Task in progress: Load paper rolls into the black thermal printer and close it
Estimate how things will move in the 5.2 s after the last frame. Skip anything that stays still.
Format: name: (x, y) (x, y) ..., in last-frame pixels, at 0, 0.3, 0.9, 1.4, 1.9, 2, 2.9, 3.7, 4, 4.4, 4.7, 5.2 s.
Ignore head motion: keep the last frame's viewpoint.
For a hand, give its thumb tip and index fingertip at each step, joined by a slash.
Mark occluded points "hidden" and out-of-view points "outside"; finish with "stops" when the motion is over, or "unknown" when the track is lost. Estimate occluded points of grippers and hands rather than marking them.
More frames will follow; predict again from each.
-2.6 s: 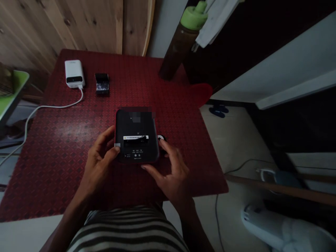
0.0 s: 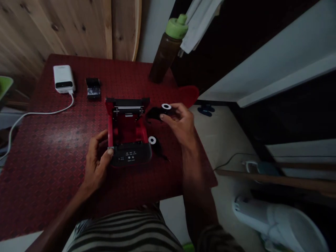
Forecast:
black paper roll with white end: (165, 111) (150, 118) stops
black paper roll with white end: (152, 143) (152, 143) (153, 143) (160, 138) (126, 134) (126, 134) (124, 134) hidden hidden hidden hidden hidden
left hand: (112, 146)/(109, 132) (113, 146)/(110, 132) (112, 146)/(110, 131) (112, 147)/(110, 132) (112, 148)/(109, 132) (112, 148)/(109, 132) (112, 147)/(110, 132) (118, 121)/(111, 115) (119, 138)/(110, 120) (119, 139)/(111, 121) (108, 142)/(108, 128) (114, 147)/(110, 130)
right hand: (160, 116)/(164, 109) (146, 120)/(150, 115) (157, 147)/(152, 138) (158, 142)/(153, 131) (132, 133)/(124, 135) (132, 133)/(124, 135) (128, 137)/(127, 147) (135, 151)/(126, 151) (135, 151)/(126, 152) (135, 148)/(128, 144) (148, 149)/(145, 138) (139, 165)/(145, 143)

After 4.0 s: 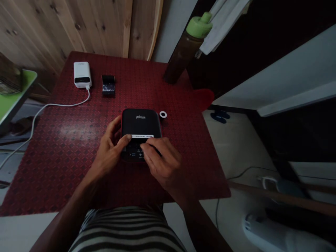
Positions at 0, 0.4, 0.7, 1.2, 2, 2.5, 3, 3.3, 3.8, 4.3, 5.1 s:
black paper roll with white end: (162, 117) (162, 117) (162, 117) (162, 117) (162, 117) (162, 117) (162, 117) (162, 117) (162, 117) (162, 117) (183, 117)
black paper roll with white end: hidden hidden hidden hidden (140, 130) (140, 130) (137, 131) (136, 131) (186, 142) (162, 145) (163, 144)
left hand: (131, 134)/(124, 116) (132, 135)/(124, 117) (120, 137)/(121, 124) (126, 142)/(123, 126) (127, 140)/(123, 125) (123, 139)/(122, 126) (121, 138)/(123, 126) (124, 140)/(122, 126) stops
right hand: (147, 148)/(137, 148) (147, 146)/(141, 141) (160, 148)/(158, 136) (149, 163)/(156, 142) (146, 162)/(153, 142) (152, 126)/(141, 121) (140, 134)/(134, 132) (138, 130)/(135, 132) (179, 145)/(179, 139) (163, 153)/(160, 136) (172, 120)/(174, 113)

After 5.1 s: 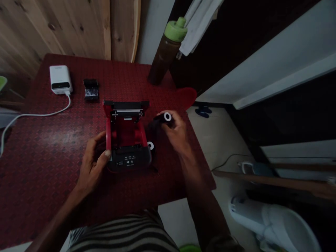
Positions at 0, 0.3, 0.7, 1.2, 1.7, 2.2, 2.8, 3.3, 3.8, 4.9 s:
black paper roll with white end: (166, 120) (147, 137) (123, 138) stops
left hand: (110, 148)/(108, 133) (109, 149)/(108, 134) (110, 150)/(109, 134) (109, 150)/(108, 134) (109, 149)/(109, 133) (103, 112)/(105, 105) (116, 144)/(109, 125) (114, 145)/(108, 127) (112, 151)/(108, 134) (109, 151)/(106, 135)
right hand: (157, 123)/(159, 116) (146, 145)/(144, 133) (134, 140)/(122, 141) (131, 136)/(123, 140) (132, 138)/(116, 143) (132, 144)/(123, 148) (135, 154)/(125, 155) (136, 159)/(130, 145) (133, 167)/(150, 138) (141, 162)/(151, 138)

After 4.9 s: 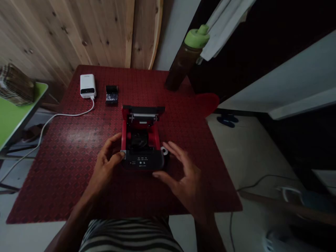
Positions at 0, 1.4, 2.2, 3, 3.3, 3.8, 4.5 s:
black paper roll with white end: (140, 140) (182, 117) (166, 125) stops
black paper roll with white end: (164, 153) (164, 153) (165, 154) (139, 139) (136, 138) (139, 140) (139, 140)
left hand: (125, 151)/(123, 136) (124, 150)/(123, 136) (125, 149)/(124, 134) (124, 151)/(123, 136) (124, 151)/(123, 135) (124, 151)/(123, 136) (121, 116)/(121, 108)
right hand: (155, 166)/(167, 143) (175, 119)/(180, 115) (170, 156)/(167, 147) (150, 141)/(140, 141) (144, 141)/(138, 140) (146, 139)/(133, 144) (149, 143)/(142, 150)

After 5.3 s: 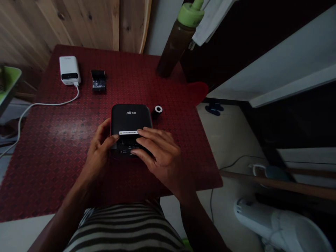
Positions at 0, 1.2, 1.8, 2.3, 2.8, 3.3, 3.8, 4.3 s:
black paper roll with white end: (130, 128) (130, 128) (130, 128) (130, 128) (129, 126) (174, 130) (159, 141) (158, 138)
left hand: (118, 134)/(113, 119) (115, 141)/(114, 125) stops
right hand: (133, 146)/(132, 143) (135, 156)/(147, 137) (157, 135)/(149, 126) (135, 123)/(131, 126) (129, 123)/(126, 124) (166, 137)/(169, 127) (158, 148)/(152, 136) (154, 118)/(157, 108)

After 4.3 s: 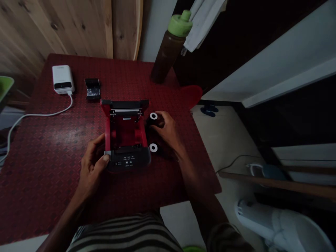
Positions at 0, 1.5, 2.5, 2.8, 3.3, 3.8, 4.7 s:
black paper roll with white end: (153, 119) (123, 136) hidden hidden hidden hidden hidden
left hand: (109, 151)/(108, 135) (109, 152)/(108, 136) (112, 139)/(102, 123) (114, 142)/(108, 127) (112, 148)/(107, 132) stops
right hand: (150, 125)/(152, 115) (131, 136)/(112, 136) (134, 154)/(123, 154) (133, 154)/(126, 155) (139, 161)/(144, 140) (135, 168)/(154, 142) (137, 165)/(154, 145)

